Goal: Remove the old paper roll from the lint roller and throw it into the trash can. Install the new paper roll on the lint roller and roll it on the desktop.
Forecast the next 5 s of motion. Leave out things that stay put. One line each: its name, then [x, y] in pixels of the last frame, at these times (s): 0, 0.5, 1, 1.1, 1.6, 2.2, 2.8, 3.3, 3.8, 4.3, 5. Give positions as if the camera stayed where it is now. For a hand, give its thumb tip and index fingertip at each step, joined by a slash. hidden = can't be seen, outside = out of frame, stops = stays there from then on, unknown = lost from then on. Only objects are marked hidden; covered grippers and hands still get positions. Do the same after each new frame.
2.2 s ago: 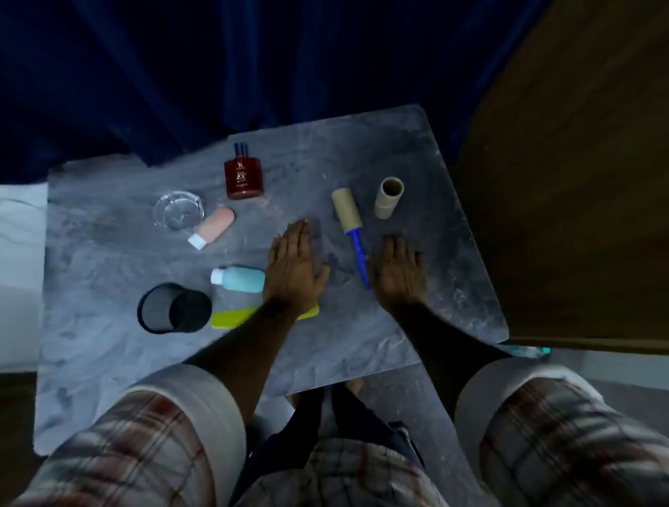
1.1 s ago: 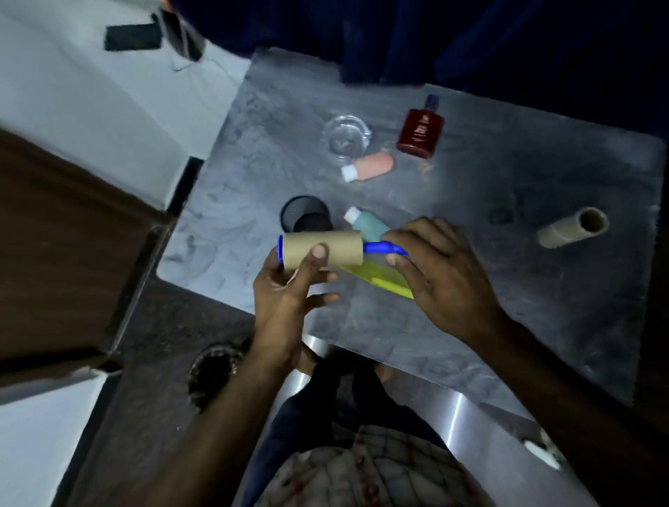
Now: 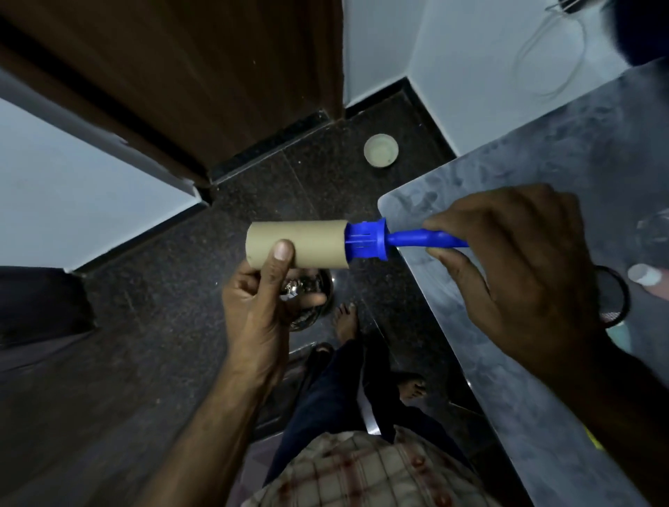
blue lint roller: [385, 239] [320, 261] [283, 251] [284, 251] [292, 254] [378, 262] outside outside outside outside outside
brown cardboard roll: [297, 245] [227, 266] [240, 301] [244, 306] [271, 297] [310, 284] hidden hidden hidden hidden hidden
left hand: [283, 247]/[299, 241] [213, 267]/[239, 265] [233, 302]/[247, 303] [237, 305]/[250, 308] [255, 301]/[269, 306] [301, 257]/[308, 249] outside outside outside outside outside
right hand: [442, 240]/[441, 220] [361, 264]/[365, 262] [319, 254]/[320, 251] [318, 255]/[318, 251] [320, 254]/[321, 252] [422, 272]/[424, 262] outside outside outside outside outside

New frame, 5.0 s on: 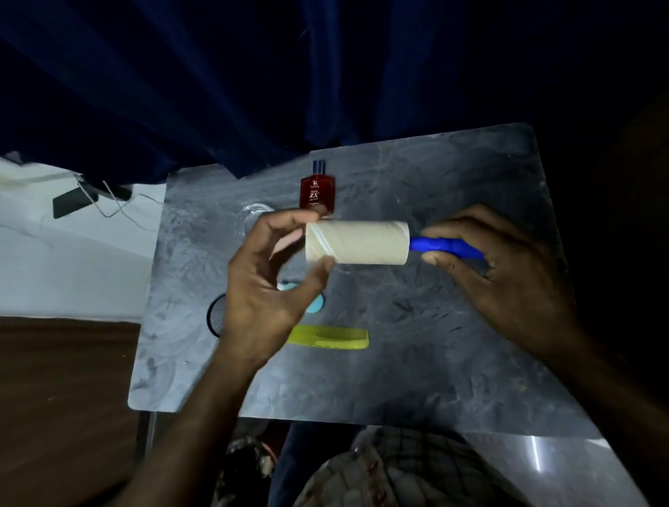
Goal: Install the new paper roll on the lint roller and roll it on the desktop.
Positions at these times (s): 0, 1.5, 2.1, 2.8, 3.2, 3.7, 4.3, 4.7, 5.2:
blue lint roller: [413, 244] [406, 262] [506, 265] [442, 261] [399, 267] [473, 260] [547, 267] [451, 258] [399, 263]
cream paper roll with white stripe: [358, 243] [405, 235] [509, 235] [440, 233] [395, 240] [473, 230] [553, 238] [449, 228] [394, 237]
left hand: [327, 256]/[311, 222] [364, 243]/[350, 216] [367, 244]/[353, 215] [375, 244]/[352, 215] [373, 243]/[352, 217] [372, 245]/[350, 217] [377, 245]/[354, 215] [374, 248]/[353, 219] [369, 247]/[352, 219]
right hand: [429, 256]/[427, 237] [401, 270]/[410, 279] [495, 272]/[505, 283] [439, 270]/[450, 280] [396, 275]/[408, 281] [467, 266]/[475, 280] [536, 286]/[551, 290] [446, 266]/[458, 277] [396, 270]/[405, 277]

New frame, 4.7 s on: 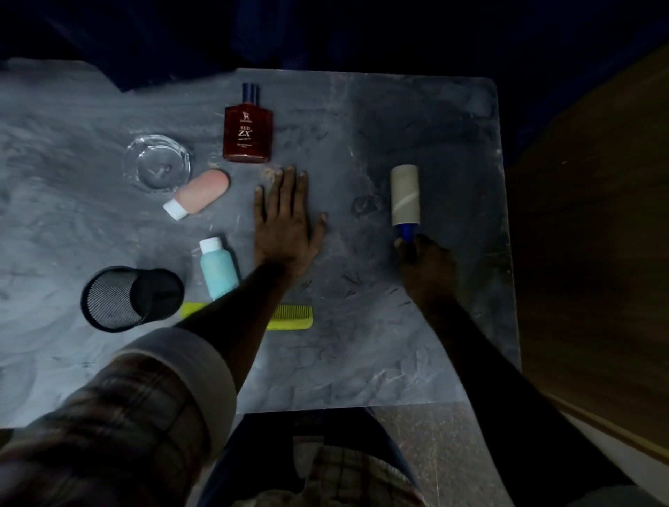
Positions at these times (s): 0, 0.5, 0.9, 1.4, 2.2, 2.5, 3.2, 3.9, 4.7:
blue lint roller: [407, 229] [350, 233] [408, 227] [478, 239] [349, 228] [348, 229] [496, 232] [369, 219] [332, 224]
cream paper roll with white stripe: [406, 194] [344, 199] [410, 193] [485, 207] [343, 194] [340, 195] [503, 200] [366, 186] [330, 189]
left hand: [321, 212]/[295, 173] [314, 210]/[295, 173] [317, 213]/[295, 172] [318, 214]/[294, 172] [316, 212]/[296, 172] [316, 213]/[295, 172] [318, 213]/[295, 171] [315, 215]/[296, 171] [303, 213]/[296, 172]
right hand: [401, 239]/[410, 250] [347, 241]/[355, 248] [404, 236]/[407, 250] [470, 257]/[474, 257] [346, 237]/[356, 245] [346, 235]/[353, 242] [486, 256]/[495, 258] [369, 235]/[374, 243] [327, 234]/[338, 243]

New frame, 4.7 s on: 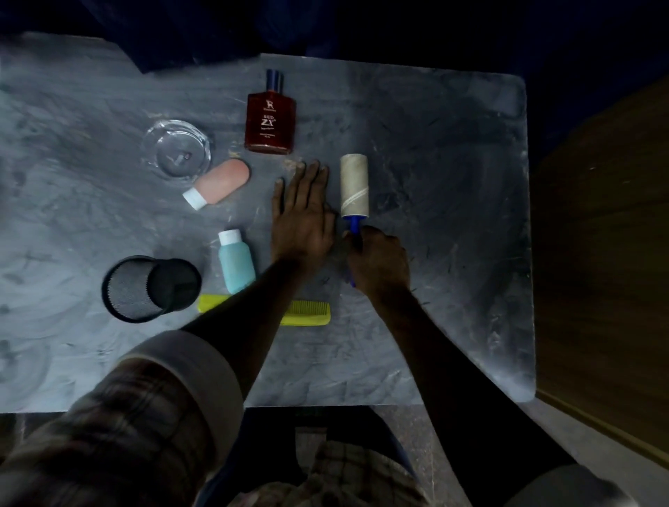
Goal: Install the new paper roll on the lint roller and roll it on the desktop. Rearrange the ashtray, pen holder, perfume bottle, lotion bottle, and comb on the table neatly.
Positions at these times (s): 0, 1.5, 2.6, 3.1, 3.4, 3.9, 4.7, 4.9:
cream paper roll with white stripe: [354, 185] [339, 185] stops
clear glass ashtray: [176, 149] [170, 151] [77, 134] stops
black mesh pen holder: [152, 287] [152, 287] [152, 287] [152, 287] [134, 286] [42, 202] [36, 209] [36, 209]
left hand: [326, 208]/[319, 166] [149, 174]/[140, 159] [46, 148]/[39, 142] [104, 323]/[93, 257] [126, 318]/[101, 253] [57, 228]/[13, 193] [66, 232]/[6, 203] [48, 254]/outside
right hand: [349, 231]/[359, 240] [187, 138]/[209, 138] [100, 129]/[119, 123] [162, 232]/[160, 236] [128, 266]/[136, 257] [56, 196]/[59, 179] [56, 197]/[60, 185] [132, 150]/[140, 150]

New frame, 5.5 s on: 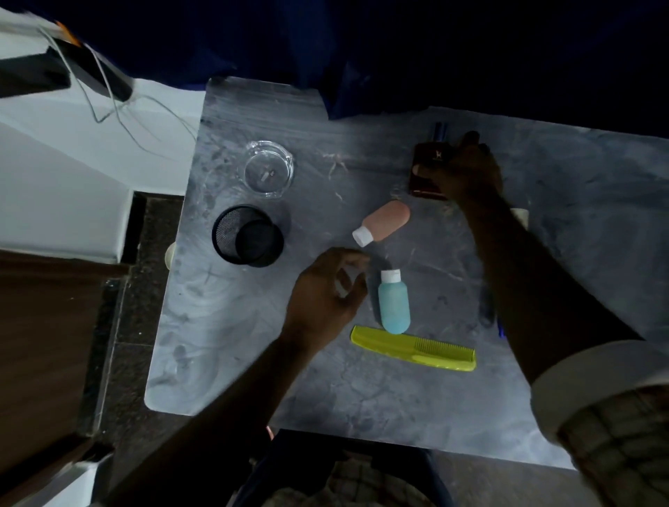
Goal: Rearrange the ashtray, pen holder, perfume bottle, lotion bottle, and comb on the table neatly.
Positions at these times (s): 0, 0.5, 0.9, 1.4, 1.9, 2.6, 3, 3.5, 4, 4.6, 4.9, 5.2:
red perfume bottle: [433, 167] [443, 184] [360, 161] [335, 161] stops
pink lotion bottle: [383, 223] [383, 223] [383, 223] [383, 223] [383, 223] [388, 222] [345, 213] [318, 200] [322, 206] stops
teal lotion bottle: [394, 302] [394, 302] [394, 302] [394, 302] [394, 302] [394, 302] [394, 302] [394, 302] [394, 302] [394, 302] [398, 302] [378, 271]
left hand: [363, 278]/[365, 257] [392, 243]/[386, 222] [373, 254]/[369, 232] [361, 255]/[353, 236] [357, 254]/[350, 235] [386, 237]/[370, 212] [351, 229]/[326, 213] [331, 214]/[304, 202] [333, 227]/[306, 203] [341, 274]/[338, 260] [385, 296]/[377, 298] [362, 285]/[364, 281]
right hand: [415, 167]/[465, 141] [427, 182]/[455, 174] [360, 177]/[377, 143] [335, 176]/[349, 145] [334, 175]/[349, 145] [391, 221]/[412, 207] [349, 216]/[352, 195] [322, 204]/[316, 187] [325, 213]/[321, 189] [397, 256]/[406, 242] [390, 310]/[414, 305] [375, 284]/[391, 268]

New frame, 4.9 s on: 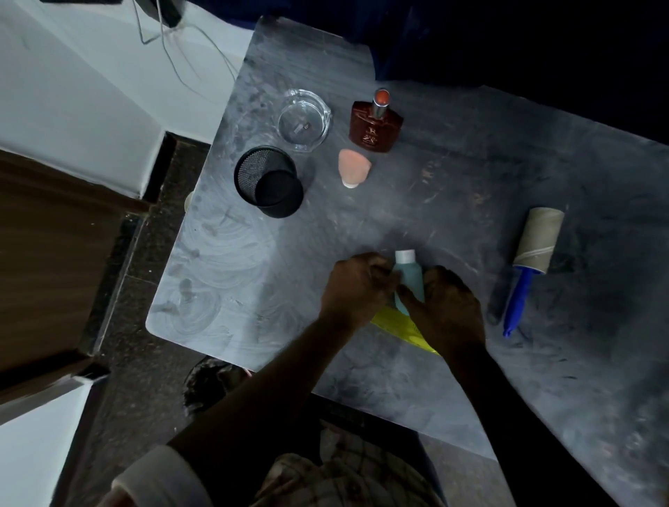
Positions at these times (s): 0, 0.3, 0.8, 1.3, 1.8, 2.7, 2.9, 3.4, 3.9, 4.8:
teal lotion bottle: [409, 280] [396, 244] [331, 197] [334, 204] stops
yellow comb: [411, 331] [411, 331] [411, 331] [411, 331] [411, 331] [411, 329] [412, 329] [415, 246] [391, 205] [397, 193]
left hand: [398, 271]/[388, 273] [377, 255]/[380, 252] [326, 220]/[349, 219] [331, 219]/[351, 221] [337, 241]/[356, 242] [395, 342]/[402, 311] [394, 336]/[395, 307] [390, 267]/[388, 261] [389, 253]/[370, 231] [383, 248]/[376, 214]
right hand: [400, 286]/[425, 286] [392, 254]/[410, 242] [329, 205]/[337, 185] [333, 213]/[338, 193] [355, 231]/[366, 210] [434, 365]/[442, 331] [440, 356]/[443, 329] [443, 234]/[455, 212] [405, 175]/[413, 158] [412, 157]/[421, 139]

